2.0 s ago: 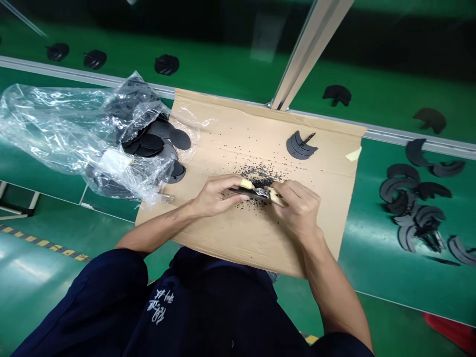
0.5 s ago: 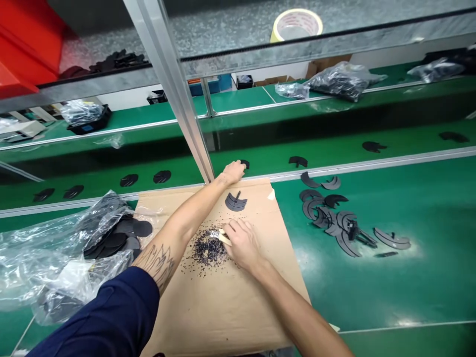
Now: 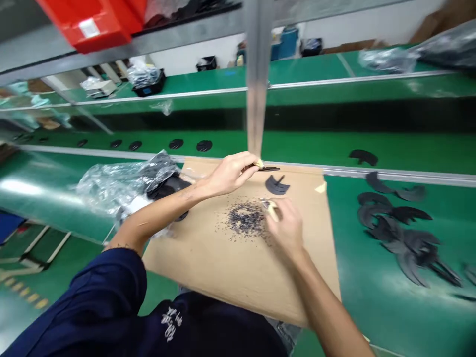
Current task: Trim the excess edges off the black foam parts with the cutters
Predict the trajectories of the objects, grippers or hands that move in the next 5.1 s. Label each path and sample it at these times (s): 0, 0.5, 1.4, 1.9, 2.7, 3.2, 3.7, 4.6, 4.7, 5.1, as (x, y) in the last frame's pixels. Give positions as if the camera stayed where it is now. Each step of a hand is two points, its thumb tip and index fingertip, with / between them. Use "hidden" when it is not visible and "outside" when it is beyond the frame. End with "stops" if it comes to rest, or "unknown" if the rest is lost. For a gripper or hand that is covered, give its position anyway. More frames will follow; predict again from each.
yellow-handled cutters: (271, 209) (250, 218) (266, 211) (263, 212) (263, 213) (261, 214) (259, 216) (248, 226) (251, 225) (256, 229)
black foam part: (266, 169) (239, 220) (245, 212) (247, 217) (247, 218) (245, 220) (244, 220) (243, 224) (242, 224) (239, 227)
left hand: (260, 167)/(261, 171) (220, 212)/(224, 212) (231, 205)/(229, 204) (240, 212)/(236, 203) (234, 205)/(226, 195) (238, 218)/(235, 196) (238, 218)/(239, 197) (236, 227)/(245, 214) (237, 226)/(243, 212) (237, 228)/(241, 213)
right hand: (265, 208)/(265, 203) (233, 217)/(244, 218) (248, 210)/(256, 215) (244, 212)/(251, 210) (244, 215)/(251, 211) (242, 214)/(248, 211) (239, 216)/(248, 215) (238, 223)/(241, 220) (240, 223)/(242, 222) (241, 225)/(244, 225)

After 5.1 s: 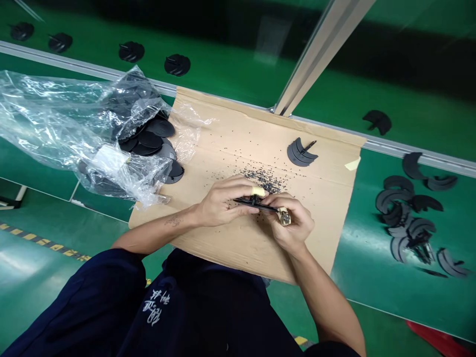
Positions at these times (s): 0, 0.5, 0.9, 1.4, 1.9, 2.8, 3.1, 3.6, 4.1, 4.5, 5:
yellow-handled cutters: (283, 215) (280, 219) (278, 217) (283, 215) (281, 213) (283, 210) (277, 204) (275, 206) (278, 198) (270, 212) (276, 202)
black foam part: (255, 203) (252, 206) (252, 208) (254, 204) (250, 214) (250, 198) (250, 199) (251, 201) (253, 193) (253, 196) (253, 197)
left hand: (260, 214)/(269, 194) (261, 216)/(265, 199) (260, 215)/(266, 202) (250, 212)/(267, 197) (257, 209)/(259, 206) (256, 207)/(259, 192) (255, 205)/(260, 193) (256, 208)/(262, 197) (254, 198)/(262, 188) (244, 192)/(258, 190) (252, 198)/(261, 190)
right hand: (262, 206)/(268, 208) (260, 209)/(264, 209) (259, 209)/(263, 208) (259, 208)/(264, 206) (261, 212)/(263, 202) (264, 204)/(266, 199) (270, 198)/(266, 192) (273, 198)/(266, 196) (276, 194)/(270, 187) (267, 202)/(263, 203) (278, 195)/(269, 190)

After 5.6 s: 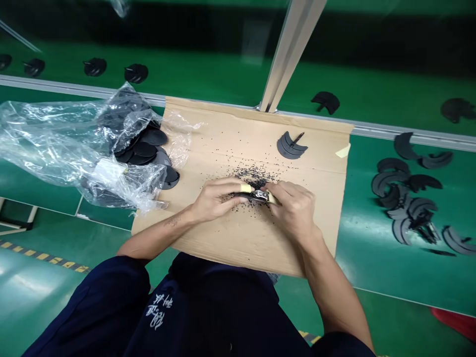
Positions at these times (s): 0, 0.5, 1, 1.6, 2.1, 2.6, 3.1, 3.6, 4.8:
yellow-handled cutters: (266, 196) (277, 186) (279, 191) (283, 190) (287, 192) (281, 173) (282, 181) (277, 187) (270, 197)
black foam part: (245, 196) (219, 100) (203, 89) (187, 78) stops
black foam part: (325, 101) (325, 101) (325, 101) (344, 96) (262, 190) (261, 170) (255, 178) (253, 183) (242, 188)
left hand: (249, 198)/(255, 189) (218, 104)/(223, 93) (236, 106)/(233, 106) (342, 101)/(339, 109) (249, 192)/(251, 191) (170, 169)/(171, 167) (236, 171)/(240, 154) (241, 178)/(238, 170) (248, 193)/(249, 179)
right hand: (269, 187)/(263, 189) (281, 185)/(277, 181) (282, 190)/(282, 189) (286, 190)/(283, 184) (262, 190)/(267, 183) (256, 167)/(277, 177) (259, 175)/(266, 182) (255, 178)/(264, 187) (250, 189)/(252, 187)

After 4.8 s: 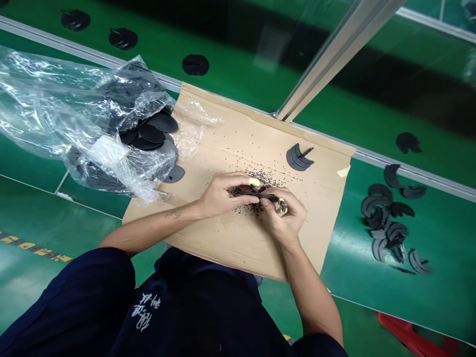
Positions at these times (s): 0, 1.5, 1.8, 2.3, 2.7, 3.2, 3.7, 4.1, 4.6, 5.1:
yellow-handled cutters: (280, 206) (283, 212) (285, 205) (270, 203) (269, 204) (281, 203) (277, 212) (273, 205) (270, 206) (278, 199)
black foam part: (251, 192) (248, 197) (249, 198) (249, 199) (248, 202) (249, 187) (251, 201) (250, 200) (250, 203) (250, 196)
left hand: (260, 199)/(261, 186) (259, 204)/(260, 196) (256, 203)/(260, 193) (255, 203)/(260, 195) (254, 206)/(260, 200) (253, 188)/(255, 173) (247, 195)/(256, 193) (252, 200)/(261, 194) (252, 203)/(259, 199) (257, 202)/(265, 194)
right hand: (261, 195)/(263, 194) (262, 203)/(263, 205) (264, 201)/(264, 197) (264, 197)/(258, 189) (264, 198)/(258, 195) (260, 203)/(269, 188) (262, 211)/(261, 202) (270, 200)/(269, 193) (271, 204)/(264, 195) (280, 197)/(277, 190)

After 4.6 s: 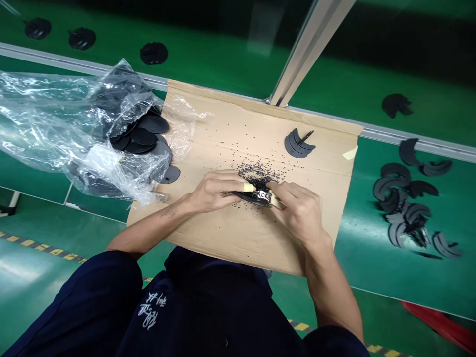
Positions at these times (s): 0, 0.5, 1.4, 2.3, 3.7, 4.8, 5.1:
yellow-handled cutters: (269, 197) (278, 189) (278, 190) (281, 185) (291, 187) (290, 187) (284, 190)
black foam part: (250, 196) (250, 190) (208, 69) (184, 61) stops
black foam part: (396, 105) (396, 105) (396, 105) (407, 100) (266, 184) (262, 180) (258, 181)
left hand: (248, 196)/(255, 191) (253, 194)/(260, 186) (210, 69)/(220, 74) (400, 114)/(411, 112) (165, 162)/(169, 158) (252, 171)/(255, 157) (254, 176)/(261, 161)
right hand: (270, 195)/(262, 186) (279, 187)/(276, 181) (277, 191)/(280, 187) (282, 189)/(281, 187) (266, 181)/(282, 188) (264, 177)/(272, 183) (260, 180)/(267, 185)

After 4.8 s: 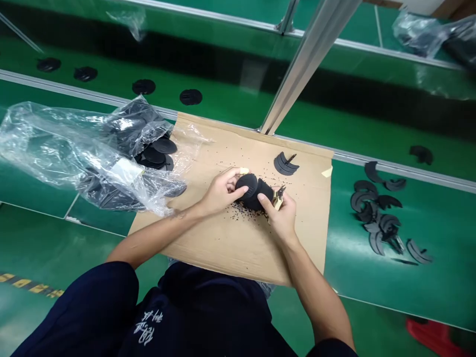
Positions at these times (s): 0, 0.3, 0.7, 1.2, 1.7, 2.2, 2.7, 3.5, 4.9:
yellow-handled cutters: (279, 198) (274, 201) (274, 203) (275, 201) (272, 213) (269, 213) (279, 200) (268, 203) (273, 208)
black foam part: (256, 193) (254, 192) (253, 192) (250, 196) (246, 200) (243, 203) (244, 194) (238, 199) (242, 197)
left hand: (247, 186)/(249, 174) (249, 190)/(254, 177) (248, 191)/(254, 176) (248, 196)/(259, 186) (253, 210)/(256, 195) (253, 213)/(253, 201) (251, 199)/(249, 189) (251, 207)/(254, 196) (252, 206)/(252, 193)
right hand: (257, 190)/(264, 196) (254, 192)/(260, 198) (255, 193)/(260, 198) (255, 194)/(258, 191) (253, 205)/(254, 204) (252, 205)/(253, 205) (260, 201)/(266, 191) (261, 206)/(260, 191) (260, 212)/(262, 201)

